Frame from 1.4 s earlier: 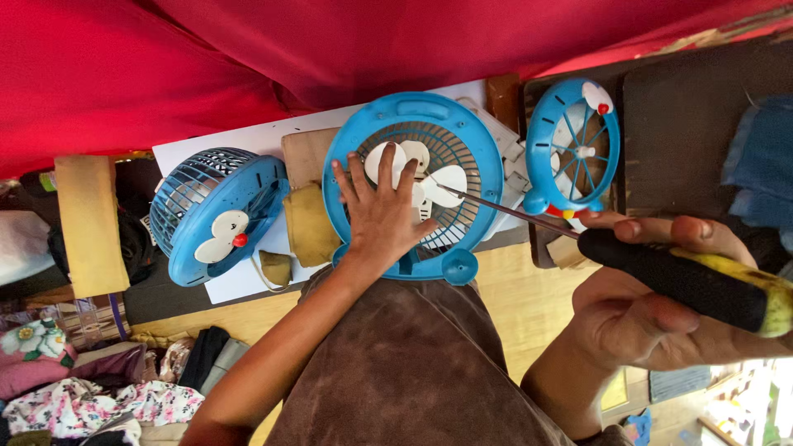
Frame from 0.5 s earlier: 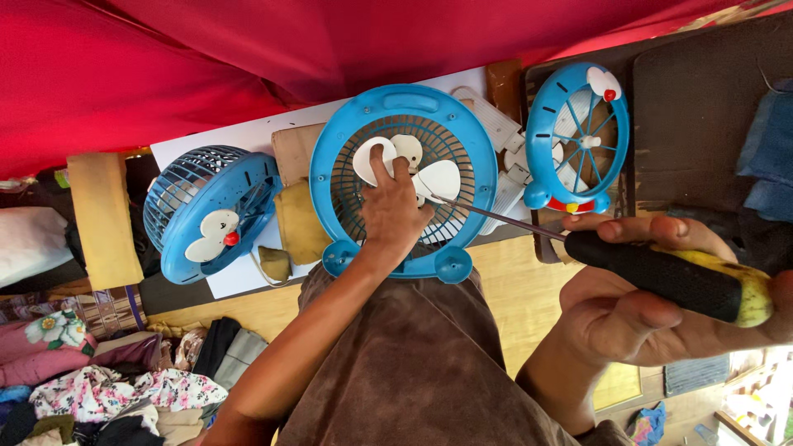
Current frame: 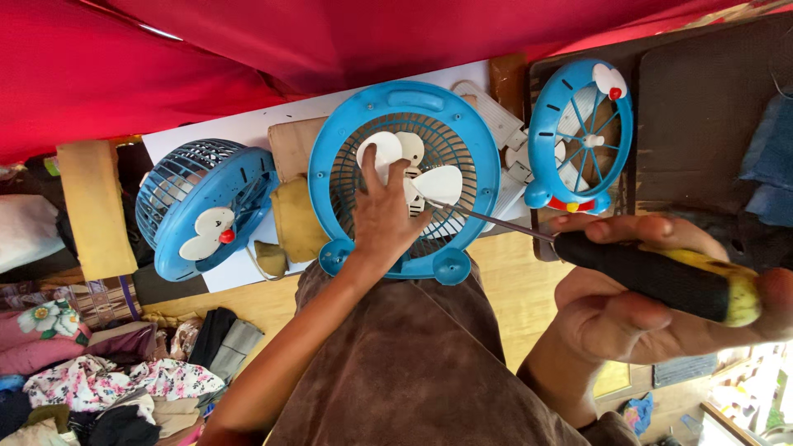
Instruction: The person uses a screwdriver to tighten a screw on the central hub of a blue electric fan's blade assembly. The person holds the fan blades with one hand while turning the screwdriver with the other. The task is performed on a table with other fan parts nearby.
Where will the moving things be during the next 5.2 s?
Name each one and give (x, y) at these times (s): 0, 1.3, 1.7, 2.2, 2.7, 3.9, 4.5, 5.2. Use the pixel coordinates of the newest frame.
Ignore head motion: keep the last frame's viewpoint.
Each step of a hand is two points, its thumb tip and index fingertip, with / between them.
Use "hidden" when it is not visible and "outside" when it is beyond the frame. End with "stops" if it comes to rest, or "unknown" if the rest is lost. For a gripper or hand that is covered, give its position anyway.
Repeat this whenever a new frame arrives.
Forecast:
black and yellow screwdriver: (610, 258) (518, 292) (541, 350) (511, 346) (505, 342) (489, 339) (452, 352) (461, 368)
left hand: (427, 217)/(406, 163) (415, 225)/(421, 175) (408, 228)/(420, 182) (408, 227)/(419, 185) (408, 225)/(418, 181) (410, 224)/(420, 183) (410, 224)/(420, 184) (418, 213)/(418, 184)
right hand: (642, 296)/(777, 294) (559, 361)/(614, 345) (576, 406)/(643, 396) (533, 398)/(595, 395) (524, 398)/(588, 397) (497, 391)/(547, 397) outside/(486, 435) outside/(511, 429)

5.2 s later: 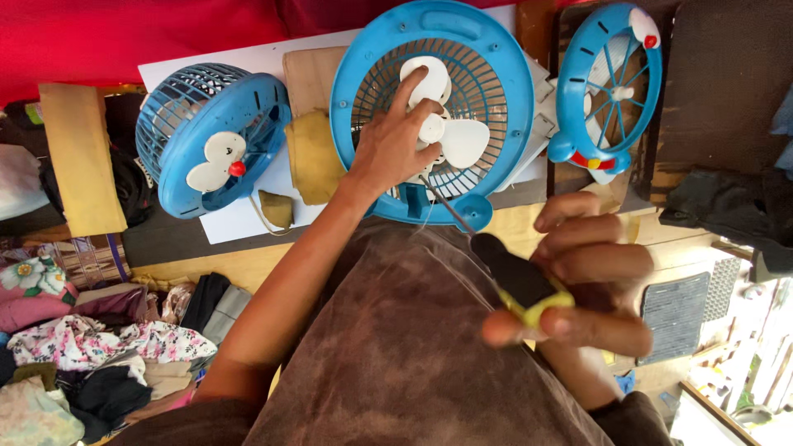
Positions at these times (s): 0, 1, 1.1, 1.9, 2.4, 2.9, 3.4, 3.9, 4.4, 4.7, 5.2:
black and yellow screwdriver: (501, 263) (491, 261) (504, 258) (524, 279) (522, 250) (498, 238) (503, 256) (489, 255) (488, 252) stops
left hand: (434, 149)/(437, 115) (436, 151)/(436, 114) (437, 150)/(437, 114) (440, 148)/(441, 114) (448, 217)/(465, 204) (444, 213)/(454, 200) (442, 214)/(453, 198) (437, 213)/(448, 199) (440, 213)/(449, 199) (449, 258)/(494, 210) (473, 256)/(499, 233)
right hand: (489, 349)/(557, 319) (562, 384)/(533, 318) (527, 349)/(537, 307) (571, 359)/(544, 299) (565, 321)/(542, 257) (573, 305)/(550, 267) (551, 332)/(562, 276) (556, 325)/(510, 281) (543, 314)/(515, 281) (522, 299)/(505, 273) (497, 284)/(503, 245)

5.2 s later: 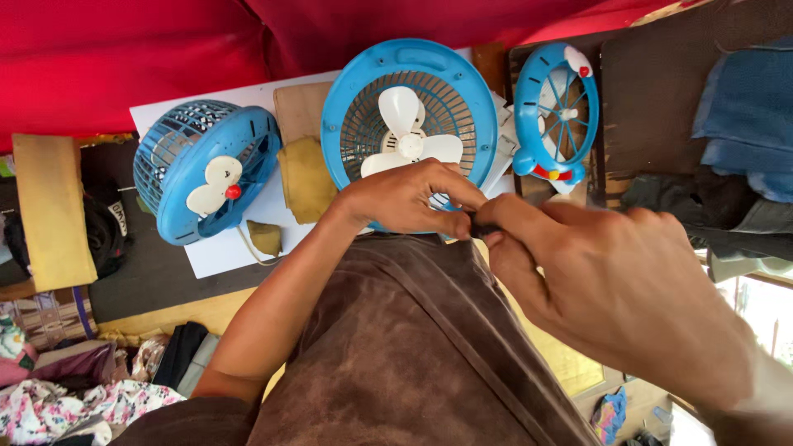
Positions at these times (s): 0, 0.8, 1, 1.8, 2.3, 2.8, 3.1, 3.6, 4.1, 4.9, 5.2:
black and yellow screwdriver: (480, 228) (465, 207) (471, 211) (468, 230) (466, 227) (466, 223) (469, 232) (457, 233) (454, 226) (468, 213) (473, 205)
left hand: (470, 241)/(490, 222) (458, 224)/(485, 212) (459, 226)/(478, 211) (453, 244)/(482, 221) (456, 255)/(486, 224) (448, 249)/(486, 219) (450, 249)/(481, 219) (445, 238)/(476, 230) (445, 254)/(475, 221) (463, 242)/(486, 199) (453, 223)/(481, 203)
right hand: (497, 241)/(497, 212) (533, 243)/(498, 216) (516, 243)/(481, 212) (496, 264)/(492, 241) (491, 281)/(532, 233) (506, 260)/(493, 240) (476, 286)/(554, 274) (494, 271)/(476, 243) (465, 268)/(510, 237) (488, 259)/(532, 221) (526, 232)/(491, 207)

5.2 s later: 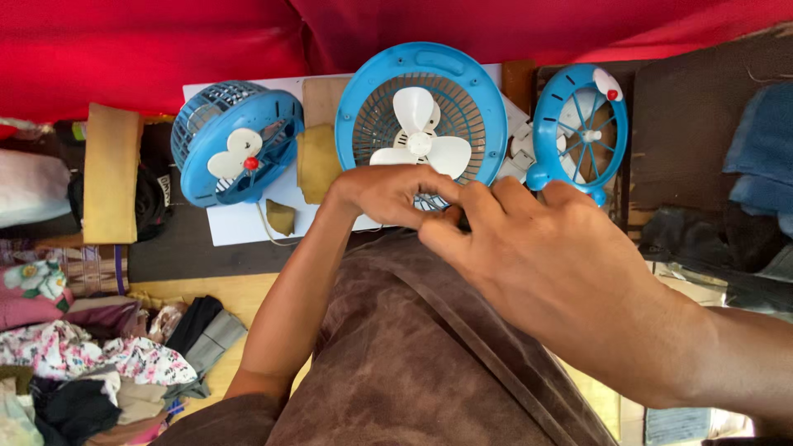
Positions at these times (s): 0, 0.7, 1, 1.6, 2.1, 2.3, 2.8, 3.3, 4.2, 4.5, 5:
black and yellow screwdriver: (460, 218) (455, 208) (456, 216) (473, 218) (481, 208) (472, 210) (466, 213) (443, 219) (449, 224) (457, 218) (450, 215)
left hand: (442, 233)/(472, 218) (439, 231)/(472, 207) (445, 240)/(469, 201) (455, 238)/(480, 208) (454, 232)/(484, 200) (455, 232)/(480, 204) (439, 254)/(479, 211) (439, 254)/(466, 219) (442, 237)/(471, 209) (445, 228)/(476, 211) (445, 246)/(471, 206)
right hand: (503, 252)/(472, 221) (498, 246)/(457, 213) (490, 257)/(486, 207) (509, 250)/(475, 214) (519, 241)/(501, 219) (514, 232)/(459, 194) (501, 252)/(470, 220) (449, 261)/(477, 200) (449, 258)/(478, 219) (488, 244)/(452, 214) (460, 256)/(493, 210)

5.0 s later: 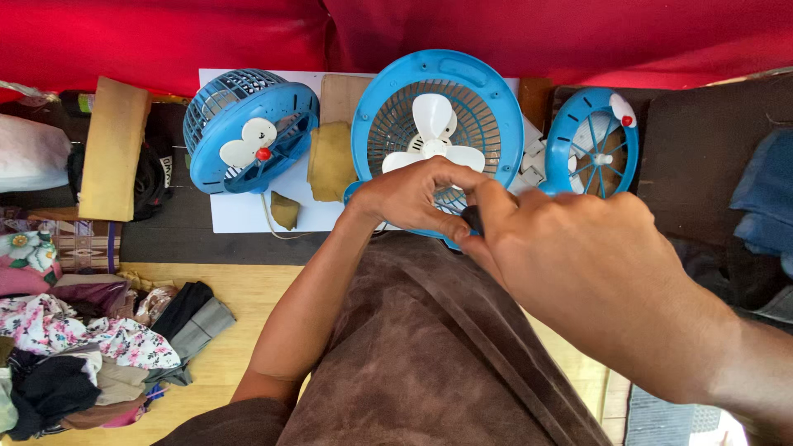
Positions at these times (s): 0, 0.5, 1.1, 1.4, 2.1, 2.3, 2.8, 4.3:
black and yellow screwdriver: (473, 218) (472, 233) (471, 229) (465, 212) (481, 229) (486, 208) (484, 225) (483, 212)
left hand: (465, 249)/(493, 210) (464, 241)/(489, 226) (467, 229)/(485, 227) (448, 228)/(479, 196) (458, 228)/(475, 214) (464, 218)/(488, 192) (469, 230)/(485, 217) (462, 248)/(492, 204)
right hand: (484, 259)/(520, 216) (486, 274)/(513, 228) (516, 253)/(483, 223) (442, 279)/(462, 209) (513, 229)/(484, 213) (516, 215)/(517, 193) (502, 227)/(495, 214) (504, 232)/(511, 200)

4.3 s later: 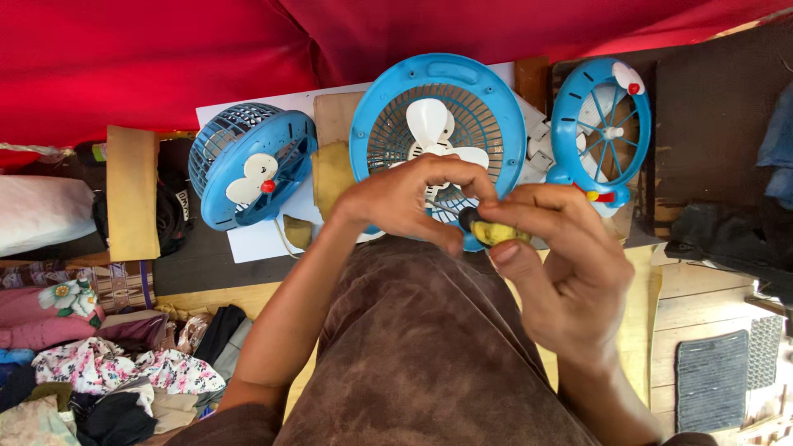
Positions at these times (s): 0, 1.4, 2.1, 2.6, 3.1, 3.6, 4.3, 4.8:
black and yellow screwdriver: (475, 223) (481, 224) (485, 231) (465, 213) (464, 203) (490, 235) (480, 233) (481, 240)
left hand: (459, 259)/(486, 210) (476, 256)/(478, 212) (470, 252)/(487, 215) (467, 230)/(478, 191) (458, 245)/(448, 190) (424, 186)/(427, 146) (413, 172)/(420, 134) (424, 174)/(422, 136)
right hand: (495, 244)/(499, 210) (510, 263)/(522, 219) (536, 238)/(521, 225) (478, 225)/(487, 210) (470, 228)/(505, 207) (464, 250)/(532, 241) (474, 290)/(532, 220) (506, 294)/(507, 219)

